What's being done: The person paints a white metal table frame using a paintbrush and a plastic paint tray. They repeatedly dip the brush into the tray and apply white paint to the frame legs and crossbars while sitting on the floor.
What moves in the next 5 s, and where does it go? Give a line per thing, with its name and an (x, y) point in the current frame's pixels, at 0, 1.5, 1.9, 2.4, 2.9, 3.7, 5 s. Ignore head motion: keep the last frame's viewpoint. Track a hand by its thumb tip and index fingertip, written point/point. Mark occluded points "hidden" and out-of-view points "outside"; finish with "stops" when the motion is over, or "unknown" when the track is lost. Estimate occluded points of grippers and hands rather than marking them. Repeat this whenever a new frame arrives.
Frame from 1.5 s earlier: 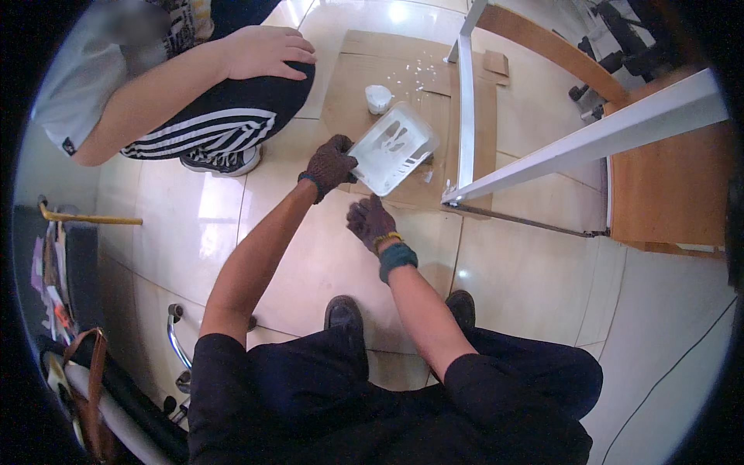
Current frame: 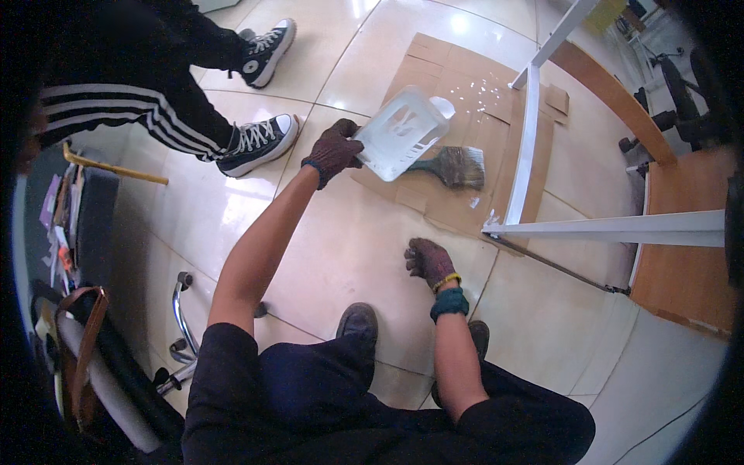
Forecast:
white plastic paint tray: (400, 134) (424, 57) (428, 65) (428, 65) (428, 65) (441, 78) (453, 99)
brown cardboard sheet: (456, 137) (456, 137) (456, 137) (471, 132) (460, 127) (491, 147) (503, 154)
small white cup: (442, 109) (442, 109) (442, 109) (442, 109) (442, 109) (466, 123) (478, 138)
wide paintbrush with green handle: (449, 167) (449, 167) (449, 167) (449, 167) (449, 167) (467, 176) (482, 188)
table with white metal frame and wooden panels: (604, 229) (604, 229) (604, 229) (706, 212) (688, 227) (638, 169) (567, 117)
left hand: (362, 147)/(360, 134) (398, 83)/(391, 82) (360, 147)/(347, 156) (376, 158)/(371, 157) (366, 161)/(358, 152) (409, 173)/(405, 167) (423, 183)/(419, 179)
right hand: (418, 240)/(411, 246) (438, 255)/(432, 268) (553, 251)/(556, 240) (601, 200)/(604, 200) (609, 206)/(593, 209) (575, 148)/(560, 171) (524, 113)/(515, 123)

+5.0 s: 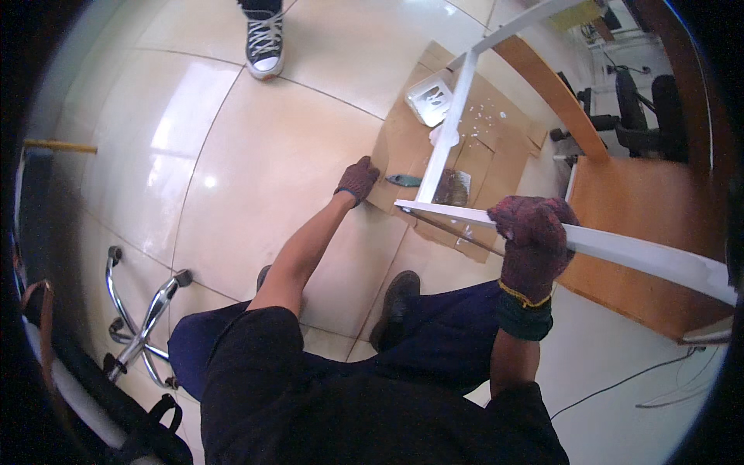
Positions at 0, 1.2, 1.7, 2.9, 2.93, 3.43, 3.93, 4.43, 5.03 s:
white plastic paint tray: (430, 100) (458, 111) stops
brown cardboard sheet: (459, 151) (483, 146) (508, 165) (480, 167) (486, 172) (472, 160) (481, 174) (473, 166) (487, 168)
small white cup: (443, 137) hidden (474, 149) stops
wide paintbrush with green handle: (439, 186) hidden (473, 198) stops
table with white metal frame and wooden panels: (581, 239) (627, 128) (602, 3) (569, 141) (569, 141) (569, 141) (557, 169) (548, 200) (582, 170)
left hand: (377, 171)/(370, 164) (379, 187)/(381, 172) (373, 217)/(382, 199) (395, 218)/(384, 222) (395, 215)/(382, 216) (365, 191)/(360, 188) (380, 192)/(376, 184) (381, 197)/(377, 190) (386, 201)/(383, 193)
right hand: (550, 216)/(537, 213) (498, 122)/(507, 125) (513, 41)/(499, 77) (543, 270)/(541, 273) (542, 271)/(540, 273) (506, 245)/(518, 177) (449, 154)/(449, 163) (462, 161)/(463, 168) (447, 165)/(448, 172)

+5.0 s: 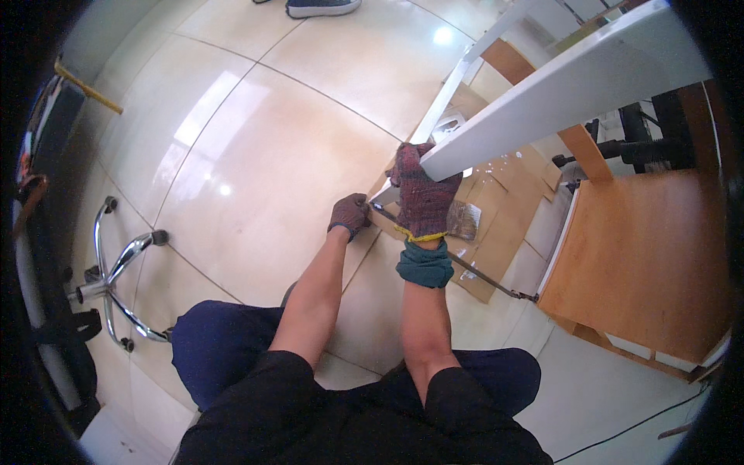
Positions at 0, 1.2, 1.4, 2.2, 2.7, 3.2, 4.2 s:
brown cardboard sheet: (477, 192) (476, 193) (476, 193) (476, 193) (476, 193) (459, 186) (450, 195)
table with white metal frame and wooden panels: (511, 120) (490, 128) stops
left hand: (366, 206)/(366, 200) (345, 224)/(335, 225) (355, 253)/(358, 248) (451, 254)/(458, 251) (490, 257)/(484, 251) (500, 262)/(497, 255) (405, 129)/(393, 124)
right hand: (400, 151)/(404, 160) (422, 176)/(426, 160) (436, 172)/(433, 167) (482, 208)/(483, 207) (516, 221)/(524, 219) (511, 214)/(521, 208) (459, 165)/(460, 166)

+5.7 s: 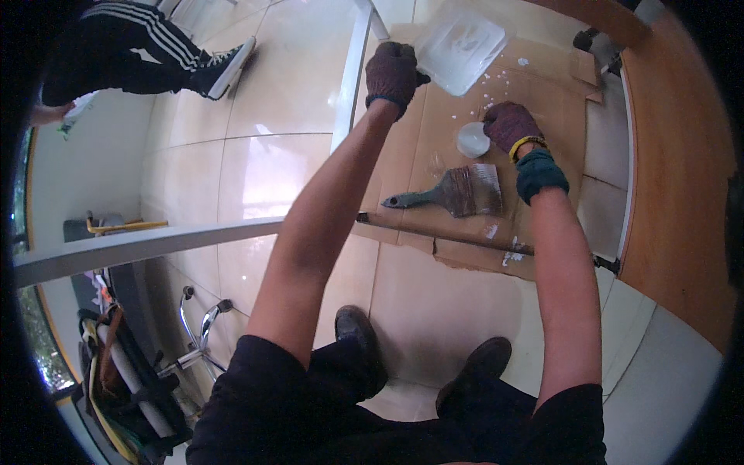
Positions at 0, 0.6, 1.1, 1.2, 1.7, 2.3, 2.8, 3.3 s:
white plastic paint tray: (462, 46) (471, 56) (465, 118) (480, 140) (459, 193) (489, 182) (470, 109) (439, 96)
small white cup: (473, 139) (490, 137) (490, 144) stops
wide paintbrush with green handle: (451, 193) (451, 193) (451, 193) (451, 193) (457, 189) (476, 196) (468, 189) (466, 203)
left hand: (418, 55)/(408, 55) (420, 95)/(393, 74) (403, 121)/(367, 108) (406, 131)/(371, 118) (414, 170)/(384, 142) (440, 191)/(414, 150) (429, 144)/(409, 118) (419, 134)/(396, 131)
right hand: (487, 126)/(490, 122) (507, 122)/(510, 118) (414, 180)/(418, 168) (403, 187)/(416, 177) (419, 177)/(436, 176) (438, 186)/(453, 181) (432, 185)/(450, 178) (443, 212)/(453, 196)

